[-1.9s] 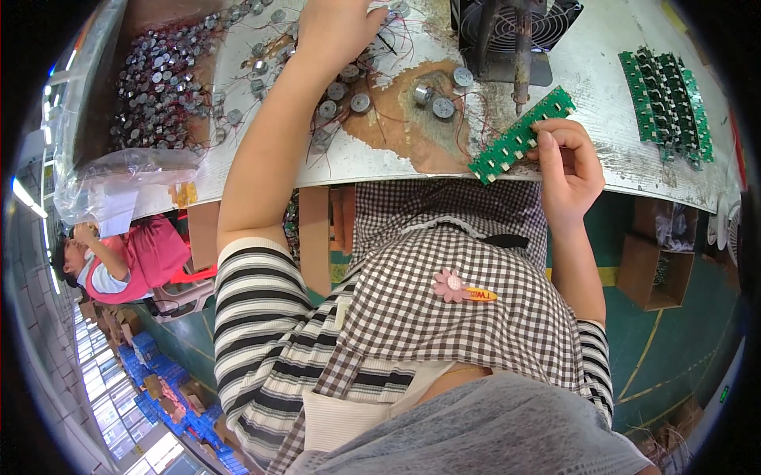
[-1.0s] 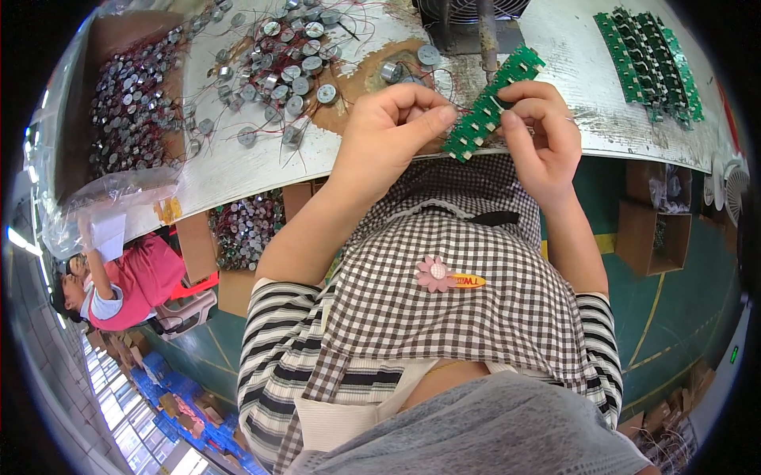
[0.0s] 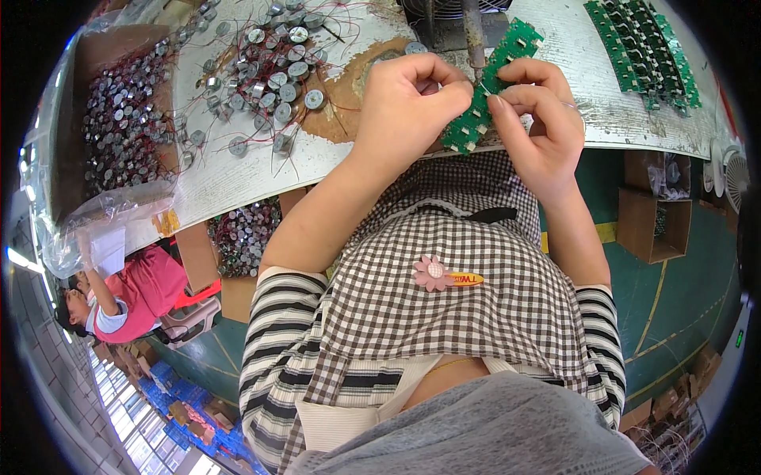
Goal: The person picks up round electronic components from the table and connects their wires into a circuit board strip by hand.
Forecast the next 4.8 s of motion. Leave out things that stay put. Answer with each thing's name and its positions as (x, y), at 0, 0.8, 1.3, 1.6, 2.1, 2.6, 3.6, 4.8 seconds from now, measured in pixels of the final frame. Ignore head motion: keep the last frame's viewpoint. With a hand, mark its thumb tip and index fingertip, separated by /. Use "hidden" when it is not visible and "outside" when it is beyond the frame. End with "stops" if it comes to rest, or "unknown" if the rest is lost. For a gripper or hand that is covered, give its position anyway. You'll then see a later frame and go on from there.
green circuit board strip: (491, 88) (488, 95) (496, 104) (481, 111) (482, 116) (481, 116) (479, 118) (479, 111)
round silver component with wires: hidden hidden (384, 65) (408, 53) stops
round silver component with wires: hidden hidden hidden hidden hidden (281, 33) (359, 61) (359, 61)
round silver component with wires: hidden hidden hidden hidden hidden hidden (290, 37) (381, 71)
left hand: (466, 93)/(463, 93) (467, 91)/(458, 94) (472, 105)/(465, 108) outside (330, 14)/(328, 13) (247, 9)/(259, 12) (281, 44)/(288, 43) (464, 87)/(452, 93)
right hand: (496, 101)/(505, 102) (495, 105)/(502, 102) (501, 105)/(514, 104) (516, 96)/(518, 94) (509, 96)/(513, 97) (509, 97)/(514, 97) (507, 95)/(512, 98) (498, 109)/(508, 107)

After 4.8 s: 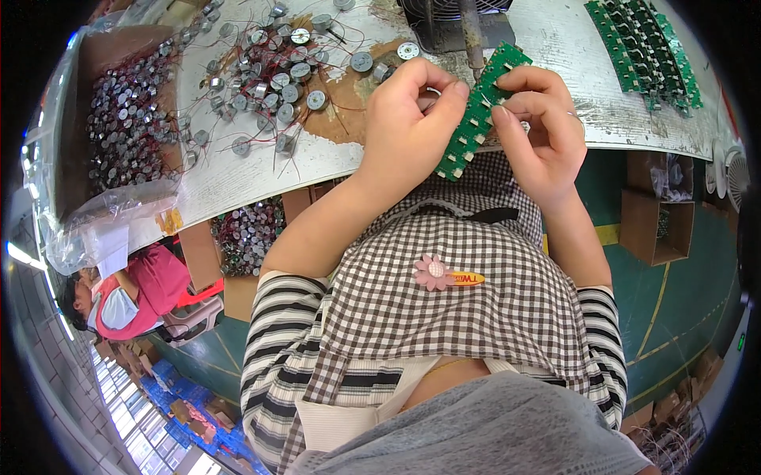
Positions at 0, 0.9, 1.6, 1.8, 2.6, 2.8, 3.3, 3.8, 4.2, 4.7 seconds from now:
green circuit board strip: (479, 112) (478, 116) (486, 128) (481, 127) (478, 124) (473, 125) (470, 125) (471, 121) (468, 133) (471, 131)
round silver component with wires: (361, 62) (361, 62) (361, 62) (367, 75) (395, 147) (429, 156) hidden hidden hidden hidden
left hand: (464, 88)/(452, 94) (466, 90)/(457, 95) (480, 105)/(470, 103) (373, 30)/(361, 14) (379, 68)/(366, 36) (431, 90)/(431, 85) (462, 102)/(457, 101) (475, 90)/(467, 87) (472, 100)/(464, 100) (472, 90)/(462, 89)
right hand: (499, 110)/(508, 107) (497, 111)/(506, 108) (510, 103)/(520, 97) (520, 98)/(525, 98) (504, 98)/(515, 99) (504, 108)/(514, 108) (497, 113)/(503, 112) (491, 95)/(500, 93) (498, 113)/(505, 107) (495, 100)/(501, 99)

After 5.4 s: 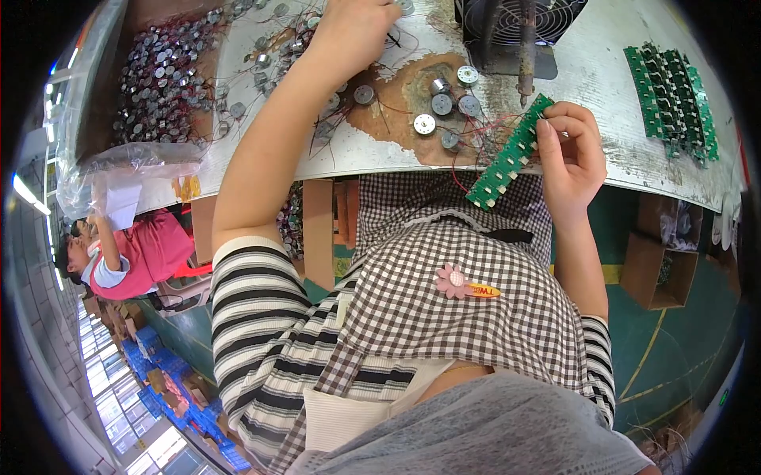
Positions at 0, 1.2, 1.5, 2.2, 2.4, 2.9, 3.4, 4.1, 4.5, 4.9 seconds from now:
green circuit board strip: (511, 152) (496, 159) (500, 158) (502, 164) (500, 164) (499, 167) (507, 162) (435, 140) (431, 126) (434, 134)
left hand: (383, 21)/(389, 17) (501, 123)/(495, 124) (509, 123)/(503, 120) (510, 126)/(505, 124) (511, 119)/(504, 116) (511, 121)/(501, 119) (464, 187)/(485, 176) (416, 111)/(435, 121) (424, 121)/(441, 116) (424, 103)/(443, 104)
right hand: (541, 124)/(546, 124) (529, 140)/(536, 137) (531, 134)/(538, 131) (535, 142)/(544, 139) (529, 132)/(537, 130) (527, 135)/(537, 132) (547, 126)/(549, 120) (440, 143)/(455, 145) (469, 94)/(468, 90) (435, 149)/(440, 137)

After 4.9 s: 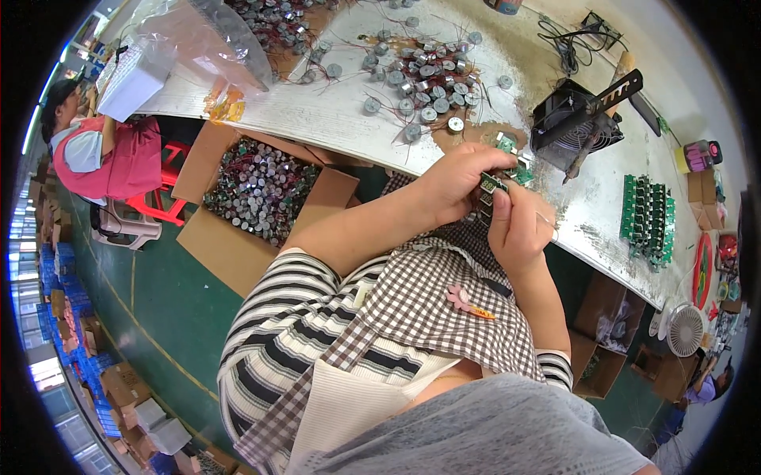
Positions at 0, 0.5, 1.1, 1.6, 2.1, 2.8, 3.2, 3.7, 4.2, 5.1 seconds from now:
green circuit board strip: (504, 173) (500, 165) (491, 173) (488, 163) (308, 176) hidden hidden hidden hidden hidden
green circuit board strip: (668, 227) (668, 227) (668, 227) (668, 227) (668, 227) (668, 227) (669, 229) (550, 211) (528, 184) (578, 186)
left hand: (506, 150)/(516, 158) (491, 143)/(499, 154) (492, 155)/(499, 167) (473, 151)/(487, 160) (303, 190)/(308, 186) (435, 232)/(456, 227) (501, 260)/(512, 259) (544, 222)/(540, 222) (527, 230)/(525, 211) (520, 169)/(515, 169)
right hand: (505, 182)/(511, 176) (507, 177)/(512, 175) (502, 181)/(504, 175) (491, 184)/(490, 181) (456, 199)/(458, 192) (632, 229)/(635, 229) (664, 241)/(665, 245) (532, 251)/(551, 242) (521, 231)/(525, 223) (557, 220)/(559, 222)

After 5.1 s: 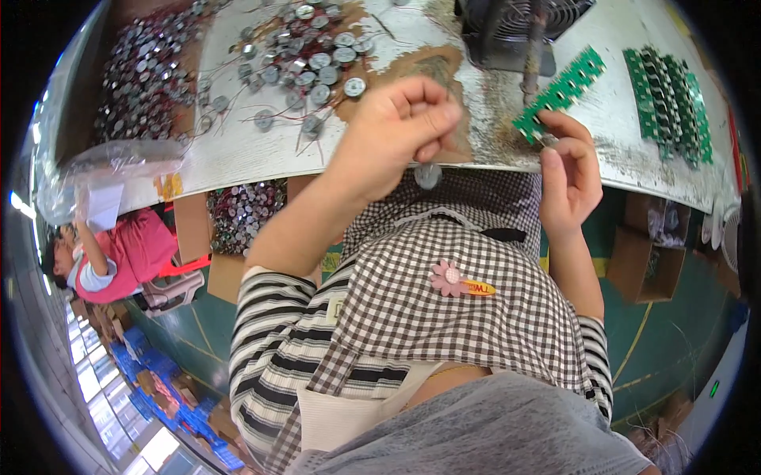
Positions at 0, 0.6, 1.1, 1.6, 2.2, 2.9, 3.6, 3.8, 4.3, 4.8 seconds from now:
green circuit board strip: (559, 95) (565, 86) (564, 76) (563, 79) (559, 83) (559, 97) (537, 107) (547, 107) (550, 100) (552, 100)
round silver component with wires: (428, 176) (461, 175) hidden hidden hidden hidden (437, 69) stops
left hand: (456, 109)/(454, 109) (504, 118)/(500, 115) (509, 102)/(504, 104) (510, 105)/(504, 105) (510, 127)/(503, 123) (509, 134)/(500, 130) (386, 7)/(388, 3) outside (455, 142)/(456, 140) (501, 120)/(492, 116)
right hand: (545, 149)/(549, 150) (537, 144)/(547, 141) (534, 125)/(547, 125) (531, 130)/(546, 130) (530, 132)/(541, 132) (543, 141)/(550, 140) (536, 115)/(537, 118) (542, 117)/(544, 120) (534, 135)/(544, 135) (531, 138)/(543, 138)

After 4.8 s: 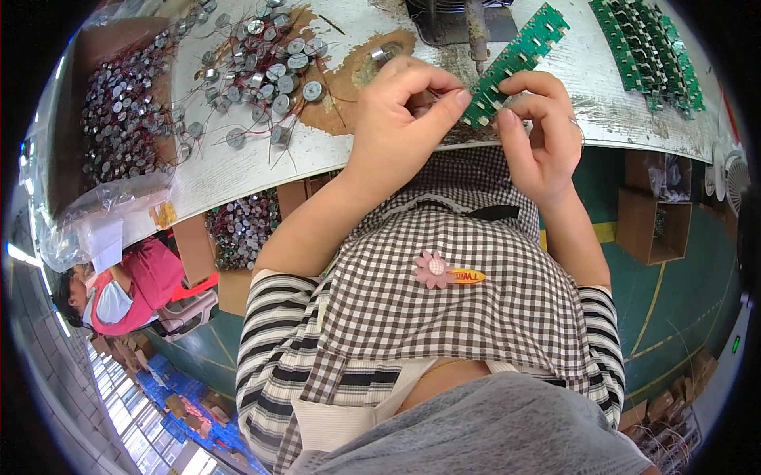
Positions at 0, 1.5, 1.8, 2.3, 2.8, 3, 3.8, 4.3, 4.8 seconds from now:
green circuit board strip: (514, 64) (514, 60) (515, 50) (517, 67) (518, 50) (512, 58) (507, 61) (512, 83) (481, 86)
left hand: (463, 96)/(454, 93) (466, 96)/(462, 91) (470, 87)/(463, 84) (476, 100)/(469, 96) (477, 86)/(467, 82) (469, 95)/(462, 91) (464, 98)/(458, 94) (454, 100)/(452, 88) outside
right hand: (498, 109)/(511, 106) (490, 104)/(499, 98) (490, 89)/(499, 84) (507, 97)/(516, 95) (500, 86)/(509, 80) (497, 92)/(506, 90) (507, 82)/(516, 79) (537, 79)/(539, 82) (502, 88)/(508, 91)

